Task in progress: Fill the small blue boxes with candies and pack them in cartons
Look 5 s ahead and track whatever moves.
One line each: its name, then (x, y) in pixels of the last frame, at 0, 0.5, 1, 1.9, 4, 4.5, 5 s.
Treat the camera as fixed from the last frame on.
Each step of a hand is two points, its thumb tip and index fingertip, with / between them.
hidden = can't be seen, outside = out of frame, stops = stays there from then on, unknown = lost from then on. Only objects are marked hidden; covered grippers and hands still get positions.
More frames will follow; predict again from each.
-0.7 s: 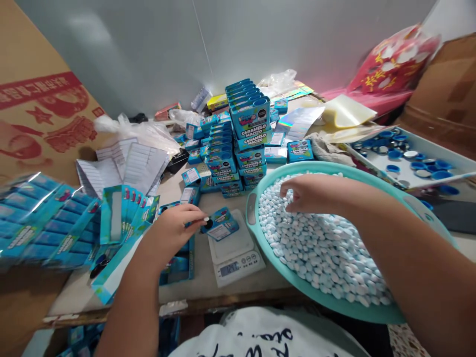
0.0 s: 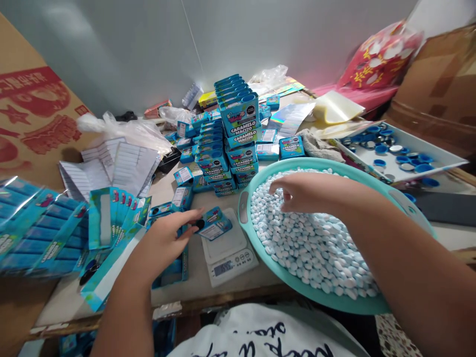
small blue candy box: (213, 223) (213, 223) (213, 223) (213, 223) (215, 227) (219, 223) (223, 216)
left hand: (197, 225)/(204, 212) (294, 246)/(294, 241) (286, 243)/(288, 246) (271, 223)/(277, 223) (176, 275)/(174, 281) (176, 279)/(179, 280) (220, 232)/(220, 219)
right hand: (286, 206)/(271, 195) (282, 211)/(272, 197) (282, 211)/(270, 196) (286, 217)/(283, 208) (189, 232)/(185, 230) (275, 220)/(269, 211) (279, 222)/(280, 224)

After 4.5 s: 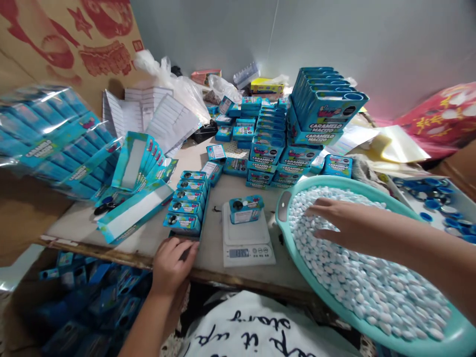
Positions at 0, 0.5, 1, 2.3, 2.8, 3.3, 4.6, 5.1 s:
small blue candy box: (246, 208) (257, 204) (246, 210) stops
left hand: (193, 243)/(194, 244) (263, 218)/(263, 205) (218, 236)/(213, 217) (201, 258)/(202, 253) (202, 255)/(204, 251) (202, 256)/(204, 252) (238, 220)/(240, 204) (182, 244)/(180, 235)
right hand: (313, 227)/(304, 217) (317, 231)/(315, 234) (317, 225)/(314, 229) (332, 227)/(319, 213) (327, 236)/(324, 239) unknown

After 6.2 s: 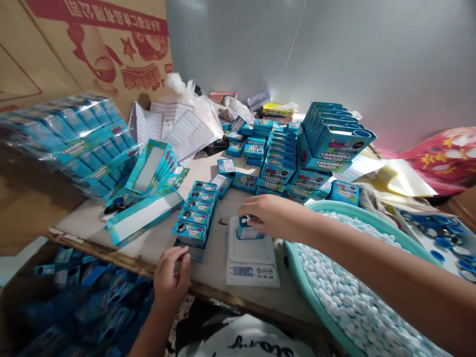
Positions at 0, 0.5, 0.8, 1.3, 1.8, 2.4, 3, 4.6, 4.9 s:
right hand: (252, 220)/(241, 222) (315, 228)/(311, 230) (334, 259)/(323, 254) (335, 261)/(343, 275) (284, 222)/(284, 234) (252, 218)/(246, 223) (247, 220)/(240, 217) unknown

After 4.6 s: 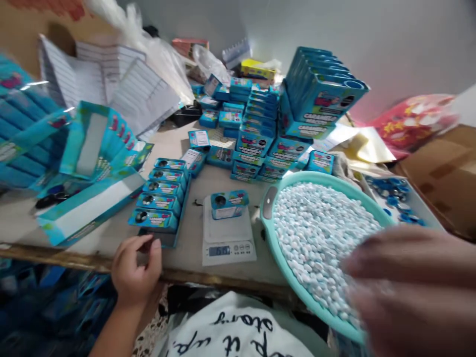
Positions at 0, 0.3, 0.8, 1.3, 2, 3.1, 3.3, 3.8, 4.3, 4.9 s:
left hand: (154, 241)/(150, 237) (153, 241)/(150, 238) (154, 241)/(151, 239) (152, 241)/(151, 239) (151, 241)/(151, 240) (169, 246)/(173, 244) (247, 251)/(264, 248) (290, 233)/(286, 235) (293, 235)/(296, 239) (235, 194)/(228, 191)

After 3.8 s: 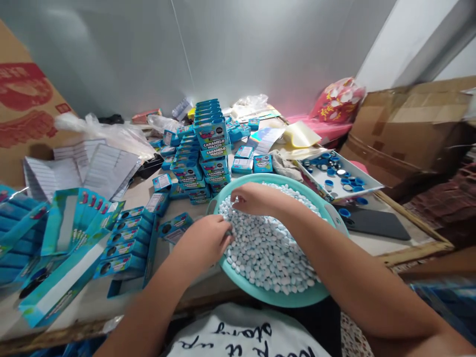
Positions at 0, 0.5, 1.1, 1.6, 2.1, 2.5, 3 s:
left hand: (229, 236)/(230, 239) (230, 237)/(234, 240) (173, 221)/(173, 220) (169, 221)/(170, 212) (232, 240)/(237, 239) (231, 239)/(236, 236) (183, 234)/(180, 215)

